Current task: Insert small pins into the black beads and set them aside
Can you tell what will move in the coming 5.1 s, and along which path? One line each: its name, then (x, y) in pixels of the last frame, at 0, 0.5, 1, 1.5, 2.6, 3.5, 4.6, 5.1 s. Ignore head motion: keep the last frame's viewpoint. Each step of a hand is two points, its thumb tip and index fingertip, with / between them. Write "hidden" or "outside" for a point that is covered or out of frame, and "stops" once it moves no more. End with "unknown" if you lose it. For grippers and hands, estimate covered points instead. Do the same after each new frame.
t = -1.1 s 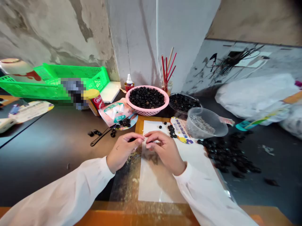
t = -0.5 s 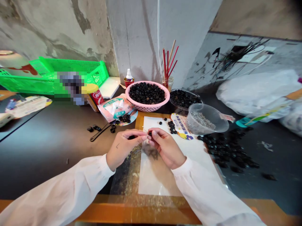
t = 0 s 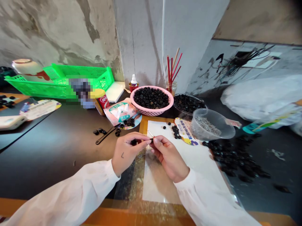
left hand: (150, 141)/(150, 140) (149, 141)/(151, 141) (149, 140)/(151, 140) (150, 140)/(149, 142) (140, 130)/(144, 137) (147, 137)/(148, 136) (151, 144)/(149, 141) (151, 142)/(148, 143)
right hand: (153, 138)/(154, 142) (153, 140)/(154, 139) (152, 142)/(154, 140) (149, 144)/(152, 142) (152, 140)/(156, 138) (149, 144)/(153, 142) (149, 144)/(153, 147) (149, 145)/(152, 148)

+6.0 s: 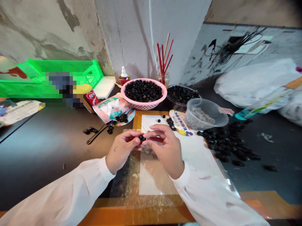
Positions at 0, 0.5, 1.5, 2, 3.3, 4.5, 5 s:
left hand: (142, 138)/(141, 136) (143, 139)/(142, 137) (144, 139)/(141, 146) (146, 143)/(147, 150) (123, 121)/(124, 117) (126, 121)/(125, 132) (125, 123)/(127, 124)
right hand: (143, 141)/(150, 129) (141, 143)/(146, 140) (143, 143)/(135, 133) (144, 141)/(138, 136) (178, 134)/(175, 130) (138, 143)/(135, 139) (140, 146)/(138, 147)

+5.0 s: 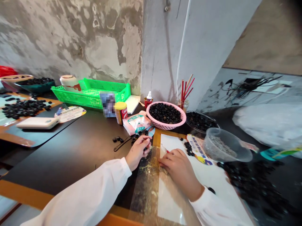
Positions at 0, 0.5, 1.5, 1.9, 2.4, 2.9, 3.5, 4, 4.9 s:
left hand: (152, 139)/(151, 140) (154, 140)/(153, 141) (166, 156)/(163, 157) (166, 157)/(164, 157) (164, 155)/(161, 164) (166, 157)/(163, 166) (168, 154)/(165, 161) (166, 155)/(160, 159) (167, 156)/(160, 160)
right hand: (160, 163)/(158, 163) (162, 159)/(160, 162) (165, 155)/(165, 153) (167, 155)/(166, 149) (166, 159)/(167, 162) (165, 164)/(164, 160) (166, 158)/(163, 153) (165, 160)/(162, 156) (166, 160)/(167, 156)

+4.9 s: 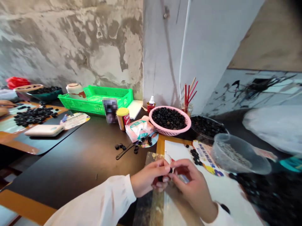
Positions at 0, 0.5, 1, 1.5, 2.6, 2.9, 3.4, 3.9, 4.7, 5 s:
black bead piece: (171, 170) (175, 165) (174, 162) (175, 162) (166, 160) stops
left hand: (172, 167)/(164, 170) (167, 170)/(165, 166) (169, 163)/(164, 161) (163, 155)/(165, 150) (168, 163)/(165, 156) stops
right hand: (170, 171)/(172, 166) (173, 167)/(175, 164) (174, 163)/(175, 161) (173, 164)/(175, 162) (171, 165)/(170, 161) (169, 165)/(169, 160) (169, 164)/(169, 159) (169, 163)/(168, 160) (170, 163)/(171, 160) (170, 164)/(171, 160)

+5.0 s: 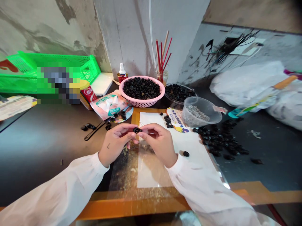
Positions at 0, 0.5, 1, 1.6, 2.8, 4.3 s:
black bead piece: (137, 130) (136, 131) (136, 130) (136, 134) (137, 137) (140, 137)
left hand: (137, 132)/(137, 127) (137, 132)/(136, 128) (137, 132)/(136, 127) (137, 135)/(137, 131) (137, 138)/(139, 134) (144, 145)/(145, 128)
right hand: (138, 133)/(140, 130) (139, 134)/(139, 130) (138, 134)/(139, 130) (138, 136)/(138, 132) (137, 139)/(140, 132) (135, 140)/(145, 145)

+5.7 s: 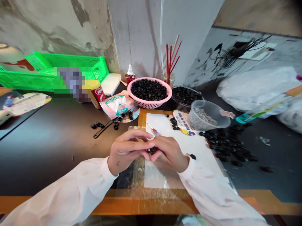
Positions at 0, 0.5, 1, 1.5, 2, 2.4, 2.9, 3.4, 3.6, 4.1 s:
small black bead: hidden hidden hidden hidden (150, 120) (143, 127) (137, 125) (139, 127) (138, 125) (140, 127)
left hand: (150, 153)/(154, 146) (152, 152)/(159, 145) (120, 119)/(121, 118) (132, 120)/(132, 119) (141, 123)/(142, 128) (143, 127)/(142, 131) (139, 126)/(139, 125) (140, 125)/(141, 128) (140, 124)/(140, 126) (143, 127)/(141, 128)
right hand: (149, 159)/(145, 151) (147, 150)/(152, 156) (209, 141)/(206, 133) (173, 119)/(170, 117) (150, 122)/(149, 118) (145, 130)/(142, 118) (154, 134)/(156, 136) (155, 133)/(156, 136) (152, 137)/(155, 139) (155, 138)/(155, 142)

